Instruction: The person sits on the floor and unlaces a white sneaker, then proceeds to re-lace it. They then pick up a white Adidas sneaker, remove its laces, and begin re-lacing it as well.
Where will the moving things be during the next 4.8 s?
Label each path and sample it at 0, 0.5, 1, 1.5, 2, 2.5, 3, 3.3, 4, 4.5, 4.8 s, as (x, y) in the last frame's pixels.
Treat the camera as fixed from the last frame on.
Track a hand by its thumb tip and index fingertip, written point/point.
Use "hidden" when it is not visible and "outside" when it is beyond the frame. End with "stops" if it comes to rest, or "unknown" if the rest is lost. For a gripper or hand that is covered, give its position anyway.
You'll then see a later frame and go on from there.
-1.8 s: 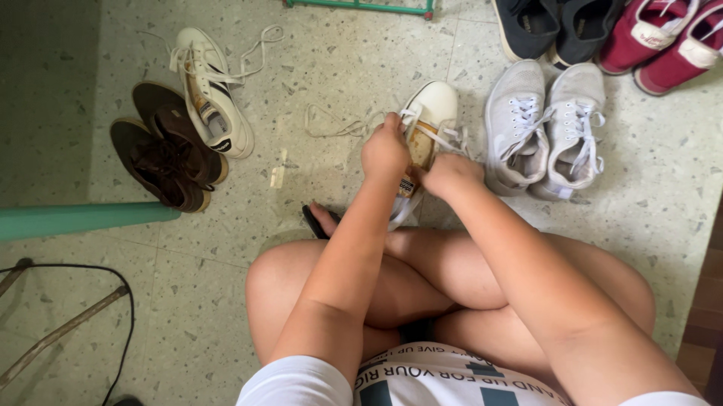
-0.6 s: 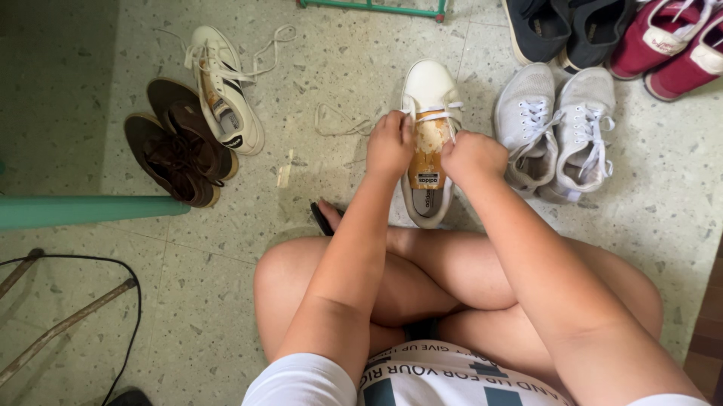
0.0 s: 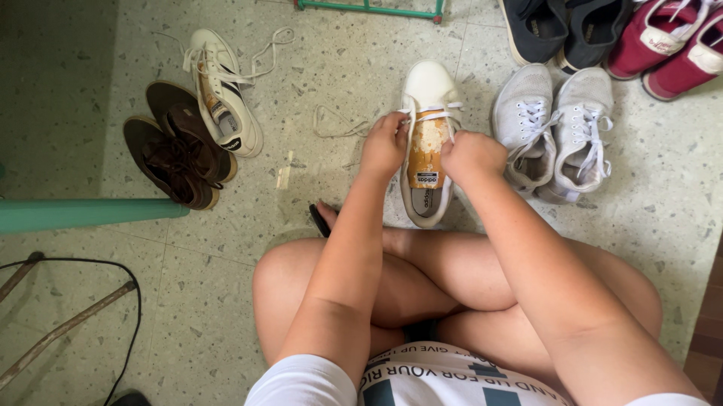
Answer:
white sneaker with orange-stained tongue: (428, 142) (430, 142) (430, 140) (435, 140) (429, 140) (430, 141) (429, 144) (425, 150) (433, 157) (440, 159) (443, 157)
white shoelace: (391, 118) (369, 124) (391, 116) (367, 127) (389, 118) (367, 127) (384, 121) (385, 122) (381, 127) stops
left hand: (401, 127)/(399, 122) (343, 138)/(333, 136) (405, 129)/(406, 117) (332, 147)/(327, 142) (404, 129)/(406, 115) (352, 135)/(352, 134) (394, 129)/(396, 118) (399, 130)/(398, 124) (415, 134)/(413, 124) (427, 133)/(423, 128) (422, 133)/(422, 127)
right hand: (451, 142)/(459, 149) (455, 139)/(464, 146) (453, 139)/(462, 146) (459, 135)/(467, 144) (455, 138)/(462, 146) (455, 138)/(464, 147) (450, 142)/(458, 149) (448, 149)/(458, 156) (468, 128)/(469, 128) (459, 124)/(459, 119) (464, 125)/(464, 120)

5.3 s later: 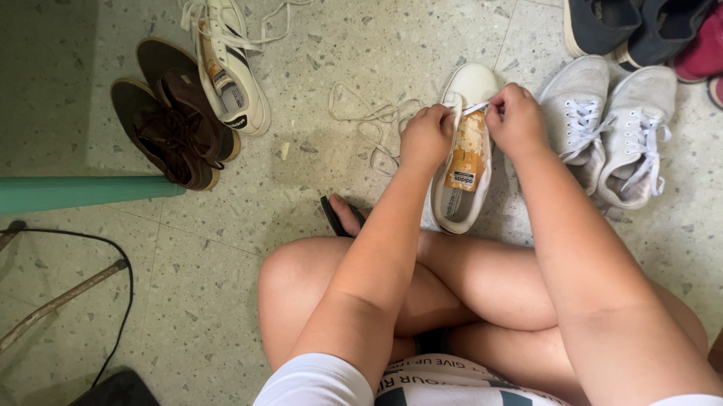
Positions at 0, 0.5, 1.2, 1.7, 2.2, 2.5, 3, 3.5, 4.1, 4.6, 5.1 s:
left hand: (449, 118)/(446, 115) (446, 119)/(445, 116) (441, 127)/(451, 113) (445, 122)/(450, 113) (443, 123)/(450, 113) (444, 118)/(446, 116) (448, 117)/(445, 119) (436, 118)/(436, 122) (421, 118)/(417, 121) (431, 116)/(424, 107) (429, 113)/(419, 107)
right hand: (492, 107)/(497, 102) (495, 111)/(493, 106) (471, 124)/(469, 122) (465, 125)/(465, 119) (464, 126)/(464, 120) (465, 123)/(465, 117) (464, 123)/(465, 123) (478, 127)/(493, 96) (483, 126)/(491, 107) (480, 129)/(484, 106) (480, 135)/(486, 133)

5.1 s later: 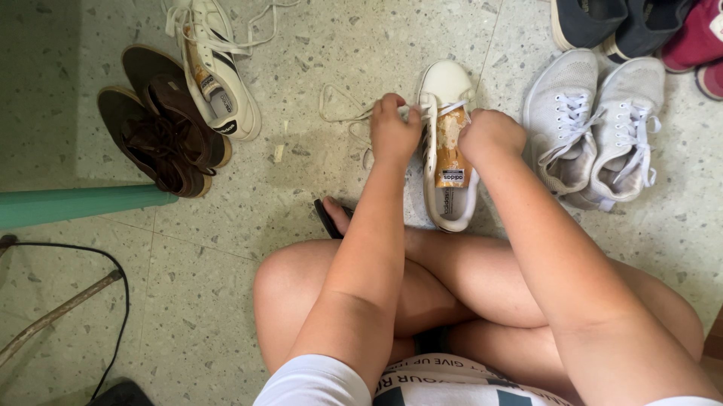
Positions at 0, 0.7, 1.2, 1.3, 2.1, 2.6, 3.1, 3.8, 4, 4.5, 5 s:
white sneaker with orange-stained tongue: (448, 144) (448, 145) (447, 145) (447, 144) (467, 132) stops
white shoelace: (382, 111) (380, 111) (383, 110) (384, 109) (413, 106) (427, 102) (434, 95) (413, 86) (411, 80) (436, 78) (423, 69)
left hand: (417, 110)/(406, 105) (416, 117)/(412, 109) (420, 112)/(413, 103) (422, 107)/(415, 94) (408, 104)/(402, 111) (444, 100)/(437, 104) (438, 104)/(434, 104) (409, 90)/(407, 84) (395, 82)/(396, 74) (423, 73)/(429, 66) (398, 66)/(392, 71)
right hand: (468, 131)/(474, 129) (468, 123)/(474, 132) (464, 124)/(473, 129) (463, 124)/(471, 128) (491, 117)/(495, 117) (452, 108)/(449, 87) (463, 84)/(465, 84) (453, 110)/(458, 85) (452, 110)/(461, 83) (451, 89)/(453, 88) (480, 84)/(484, 77)

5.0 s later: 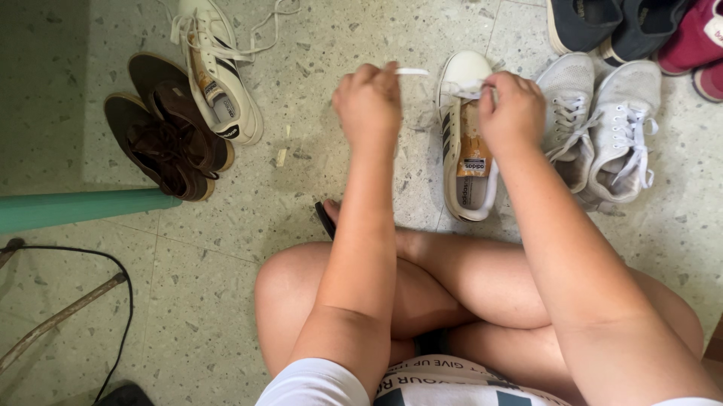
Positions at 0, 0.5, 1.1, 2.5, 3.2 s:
white shoelace: (425, 73) (432, 73) (444, 77) (457, 74) (458, 77)
left hand: (400, 70)/(394, 75) (407, 68)/(407, 60) (418, 71)/(416, 68) (421, 81)/(418, 71) (416, 80)/(413, 75)
right hand: (482, 88)/(485, 81) (472, 93)/(470, 81) (471, 83)/(470, 80) (504, 74)/(501, 67) (502, 83)/(509, 64)

